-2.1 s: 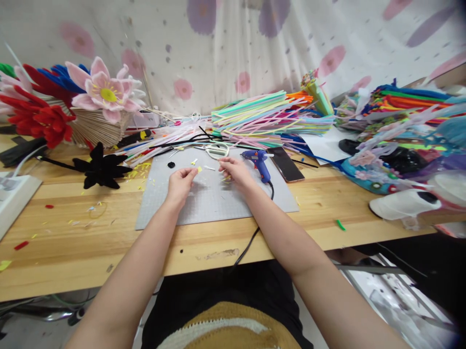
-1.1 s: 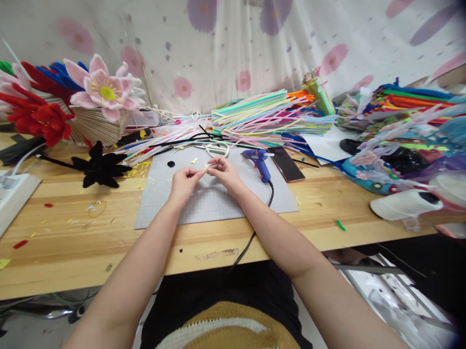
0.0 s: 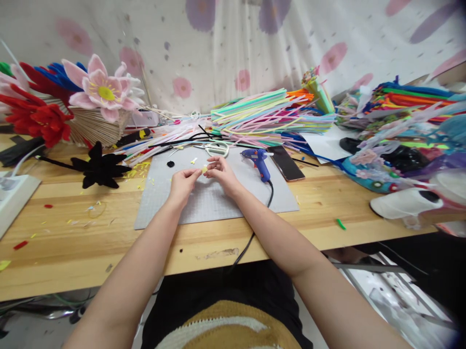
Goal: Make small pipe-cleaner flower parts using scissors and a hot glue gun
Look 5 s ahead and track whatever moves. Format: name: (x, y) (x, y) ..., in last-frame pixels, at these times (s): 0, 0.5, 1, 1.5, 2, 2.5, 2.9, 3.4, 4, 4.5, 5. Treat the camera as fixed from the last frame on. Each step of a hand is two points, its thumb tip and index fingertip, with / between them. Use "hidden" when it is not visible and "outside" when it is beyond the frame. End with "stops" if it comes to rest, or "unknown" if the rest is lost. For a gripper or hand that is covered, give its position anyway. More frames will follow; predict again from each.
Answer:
right hand: (206, 173)/(209, 161) (203, 175)/(208, 161) (202, 170)/(213, 158) (203, 170)/(213, 158) (201, 173)/(210, 159) (201, 172)/(212, 159) (201, 174)/(210, 160) (200, 174)/(210, 161) (203, 173)/(210, 161) (253, 182)/(255, 181) (248, 161)/(252, 163)

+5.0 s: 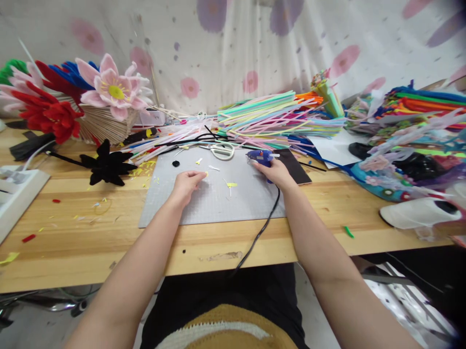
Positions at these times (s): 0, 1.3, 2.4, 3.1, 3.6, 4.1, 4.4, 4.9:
blue hot glue gun: (263, 159) (238, 173) (238, 172) (250, 166) (267, 158) (262, 159) stops
right hand: (253, 163)/(258, 165) (232, 181)/(234, 182) (233, 180)/(236, 182) (244, 174)/(249, 180) (258, 162)/(262, 170) (257, 167)/(270, 166) (234, 177)/(244, 180) (207, 176)/(209, 179)

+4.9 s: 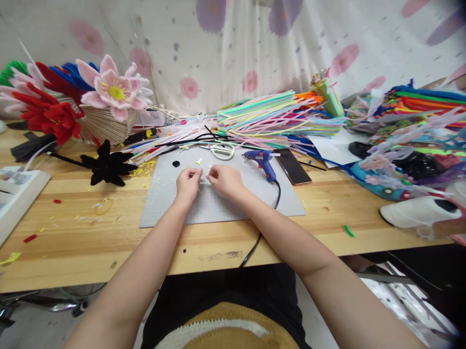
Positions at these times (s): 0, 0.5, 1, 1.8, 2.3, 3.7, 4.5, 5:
small yellow pipe-cleaner piece: (202, 172) (206, 174) (206, 174) (186, 177) stops
small yellow pipe-cleaner piece: (232, 184) (232, 184) (232, 184) (232, 184) (232, 184) (234, 172) (229, 176) (229, 176)
left hand: (202, 170)/(199, 175) (209, 173)/(196, 168) (209, 171)/(198, 167) (195, 171)/(179, 156) (217, 179)/(218, 159) (211, 176)/(213, 167) (161, 155)/(152, 152) (154, 154)/(159, 161)
right hand: (208, 176)/(210, 178) (206, 178)/(207, 180) (205, 178)/(206, 181) (233, 179)/(230, 176) (234, 179)/(229, 174) (237, 169)/(234, 166) (238, 168)/(232, 168) (224, 166)/(226, 165)

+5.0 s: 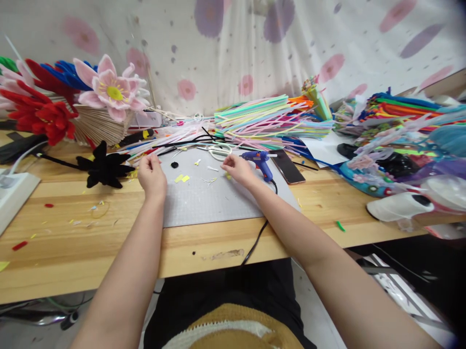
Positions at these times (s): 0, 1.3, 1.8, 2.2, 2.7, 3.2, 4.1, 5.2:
small yellow pipe-cleaner piece: (186, 178) hidden hidden (197, 165) (197, 164) (196, 164) hidden hidden
left hand: (154, 156)/(158, 163) (202, 172)/(198, 159) (203, 173)/(199, 162) (203, 173)/(200, 162) (203, 172)/(199, 162) (200, 170)/(196, 161) (198, 170)/(199, 157) (205, 177)/(206, 177)
right hand: (223, 167)/(225, 166) (220, 166)/(219, 161) (213, 168)/(217, 161) (213, 169)/(217, 161) (213, 169)/(218, 161) (219, 165)/(224, 158) (217, 166)/(223, 159) (264, 176)/(271, 173)

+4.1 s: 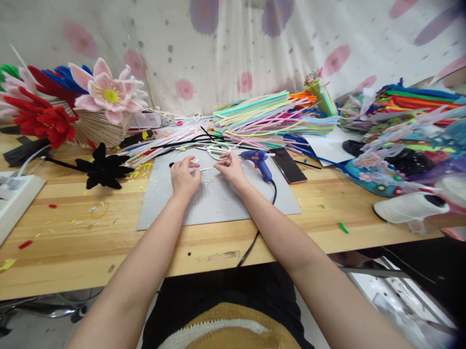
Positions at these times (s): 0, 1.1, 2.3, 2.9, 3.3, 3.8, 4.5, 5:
blue hot glue gun: (258, 160) (259, 160) (230, 173) (229, 173) (230, 172) (230, 172) (237, 168) (255, 156)
left hand: (196, 170)/(196, 157) (202, 177)/(203, 178) (203, 182)/(202, 182) (203, 182)/(202, 182) (202, 182)/(202, 182) (203, 182)/(202, 182) (202, 181)/(202, 181) (179, 166)/(177, 166)
right hand: (214, 166)/(221, 159) (263, 175)/(271, 172) (226, 181)/(231, 184) (226, 181)/(228, 182) (226, 180)/(228, 181) (226, 181)/(229, 183) (232, 177)/(236, 179) (248, 161)/(256, 163)

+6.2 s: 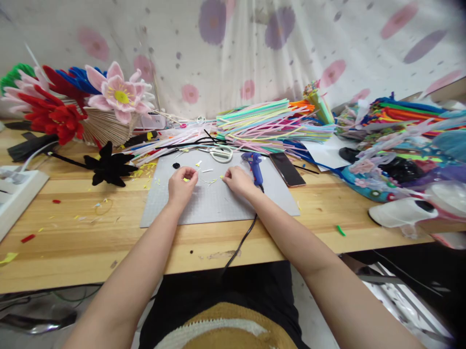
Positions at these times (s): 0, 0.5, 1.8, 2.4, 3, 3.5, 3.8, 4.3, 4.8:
small yellow pipe-cleaner piece: (223, 178) (224, 177) (213, 174) (212, 174) (212, 177) stops
left hand: (197, 174)/(195, 174) (198, 174)/(198, 175) (212, 176)/(209, 177) (213, 176)/(209, 177) (211, 176)/(209, 178) (212, 177)/(211, 175) (208, 173)/(209, 176) (213, 176)/(212, 178) (214, 177)/(213, 178)
right hand: (224, 178)/(226, 179) (225, 177)/(226, 177) (213, 176)/(214, 175) (210, 175)/(212, 175) (211, 175)/(212, 176) (211, 175)/(213, 177) stops

